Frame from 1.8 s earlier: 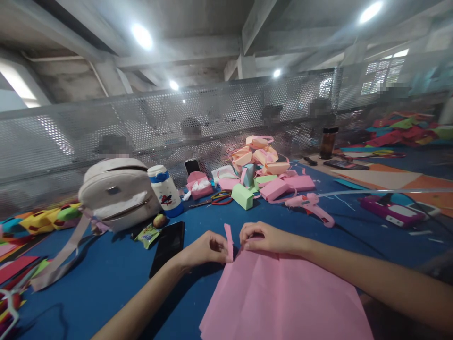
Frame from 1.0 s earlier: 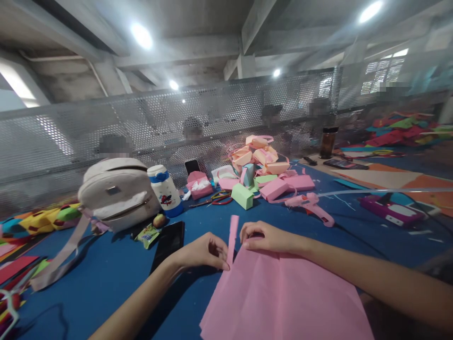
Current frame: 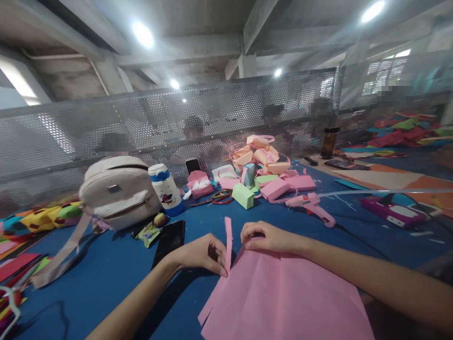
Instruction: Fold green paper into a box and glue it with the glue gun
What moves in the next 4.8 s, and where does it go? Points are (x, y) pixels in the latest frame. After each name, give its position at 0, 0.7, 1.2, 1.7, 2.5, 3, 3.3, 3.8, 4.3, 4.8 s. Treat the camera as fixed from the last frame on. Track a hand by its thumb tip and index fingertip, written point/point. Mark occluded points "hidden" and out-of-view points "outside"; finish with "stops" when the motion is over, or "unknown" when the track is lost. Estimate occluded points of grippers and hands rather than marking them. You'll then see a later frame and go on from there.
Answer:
large pink paper sheet: (283, 297) (283, 298) (281, 294) (276, 290) (265, 289) (273, 284) (280, 280) (267, 274) (248, 258) (250, 250)
narrow pink paper strip: (229, 247) (226, 248) (209, 233) (210, 222) stops
left hand: (227, 284)/(227, 274) (226, 291)/(226, 280) (215, 234)/(216, 229) (237, 251)/(236, 245) (228, 247)/(228, 246) (221, 246)/(220, 251) (220, 253)/(225, 252) (219, 257)/(229, 252) (223, 277)/(232, 258) (224, 275)/(232, 254)
right hand: (244, 247)/(248, 250) (243, 247)/(248, 251) (244, 241)/(247, 245) (245, 235)/(243, 236) (248, 230)/(243, 228) (248, 227)/(248, 230) (244, 229)/(247, 233) (240, 242)/(235, 244) (247, 269)/(228, 246) (246, 252)/(229, 248)

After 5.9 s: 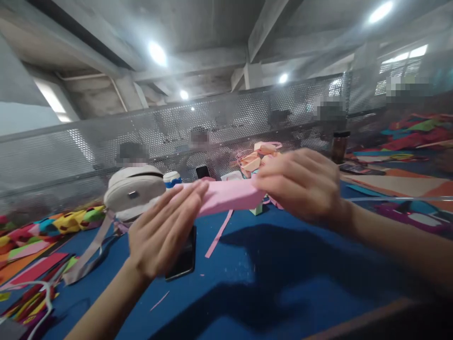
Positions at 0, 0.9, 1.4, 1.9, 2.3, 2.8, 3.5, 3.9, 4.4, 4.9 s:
large pink paper sheet: (228, 195) (240, 227) (240, 230) stops
left hand: (190, 217)/(202, 197) (230, 259)/(232, 269) (230, 258)/(230, 270) (229, 265)/(228, 275) (230, 264)/(229, 273) (229, 264)/(228, 273) (232, 264)/(248, 263) (231, 267)/(243, 267) (228, 265)/(230, 271) (231, 266)/(231, 279)
right hand: (261, 185)/(252, 190) (265, 253)/(272, 254) (250, 255)/(258, 259) (254, 261)/(262, 265) (253, 257)/(261, 264) stops

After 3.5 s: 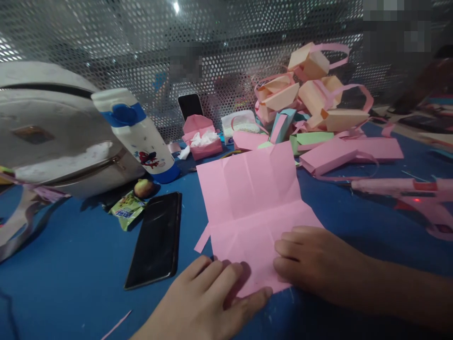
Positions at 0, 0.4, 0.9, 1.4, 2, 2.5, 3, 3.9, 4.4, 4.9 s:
large pink paper sheet: (255, 215) (256, 215) (255, 217) (257, 216) (258, 218) (257, 220) (256, 225) (253, 218) (256, 223) (257, 224)
left hand: (244, 291)/(273, 286) (244, 304)/(262, 287) (236, 290)/(239, 298) (240, 285)/(238, 300) (253, 298)/(278, 284) (233, 328)/(246, 316) (229, 300)/(242, 300) (247, 292)/(248, 283) (232, 324)/(252, 303) (215, 321)/(248, 302)
right hand: (276, 264)/(286, 276) (278, 266)/(289, 278) (279, 269)/(294, 276) (280, 269)/(289, 274) (279, 266)/(283, 271) (280, 268)/(287, 274) (278, 275)/(287, 279) (275, 276)/(278, 277) (273, 278)/(270, 276) (326, 299)/(295, 282)

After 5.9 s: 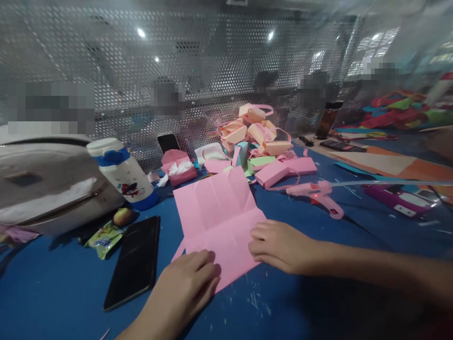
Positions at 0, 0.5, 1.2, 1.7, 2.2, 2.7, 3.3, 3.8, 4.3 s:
left hand: (215, 271)/(214, 280) (211, 277)/(245, 267) (210, 279)/(246, 266) (218, 283)/(247, 267) (213, 278)/(246, 266) (173, 325)/(211, 296) (215, 309)/(240, 284) outside/(212, 305) (156, 334)/(204, 304)
right hand: (254, 256)/(260, 260) (255, 258)/(254, 256) (257, 249)/(262, 253) (267, 256)/(260, 264) (304, 245)/(283, 249) (302, 256)/(289, 257) (262, 301)/(246, 284) (297, 264)/(277, 265) (308, 252)/(287, 254)

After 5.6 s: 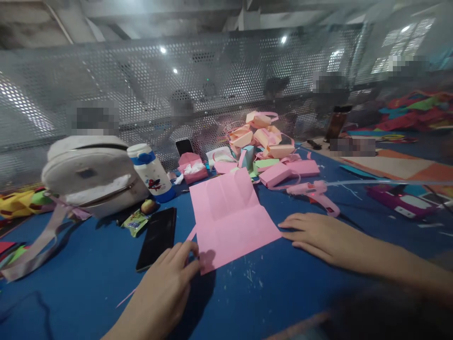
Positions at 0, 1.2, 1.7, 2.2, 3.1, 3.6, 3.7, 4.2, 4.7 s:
large pink paper sheet: (229, 217) (263, 309) (252, 288) (295, 322) (288, 303) (288, 303) (288, 301) (286, 298) (285, 297)
left hand: (185, 271)/(208, 264) (237, 297)/(225, 270) (222, 259)/(234, 254) unknown
right hand: (292, 238)/(280, 239) (222, 246)/(232, 250) (211, 223)/(225, 226) (198, 251)/(203, 252) (215, 243)/(221, 250) (222, 252)/(221, 261) (222, 252)/(220, 259) (216, 247)/(218, 255) (221, 248)/(218, 257)

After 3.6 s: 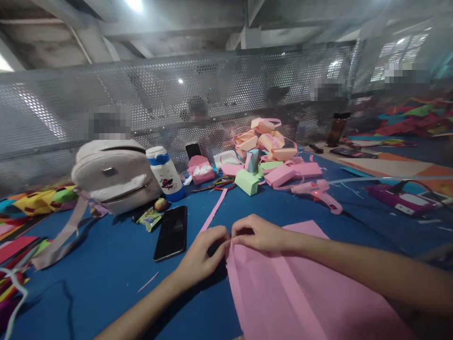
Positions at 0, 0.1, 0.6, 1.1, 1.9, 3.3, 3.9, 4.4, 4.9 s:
large pink paper sheet: (297, 283) (297, 282) (295, 279) (295, 279) (294, 277) (295, 278) (292, 278) (291, 277) (289, 275)
left hand: (230, 240)/(228, 252) (230, 240)/(229, 251) (230, 235)/(229, 240) (230, 236)/(229, 242) (231, 234)/(230, 238) (233, 237)/(229, 244) (234, 237)/(221, 248) (235, 237)/(220, 250) (236, 241)/(223, 251)
right hand: (235, 241)/(234, 249) (234, 241)/(233, 248) (230, 236)/(231, 244) (234, 238)/(231, 246) (233, 235)/(233, 242) (235, 236)/(234, 240) (237, 238)/(241, 238) (238, 234)/(244, 234) (239, 234)/(242, 233)

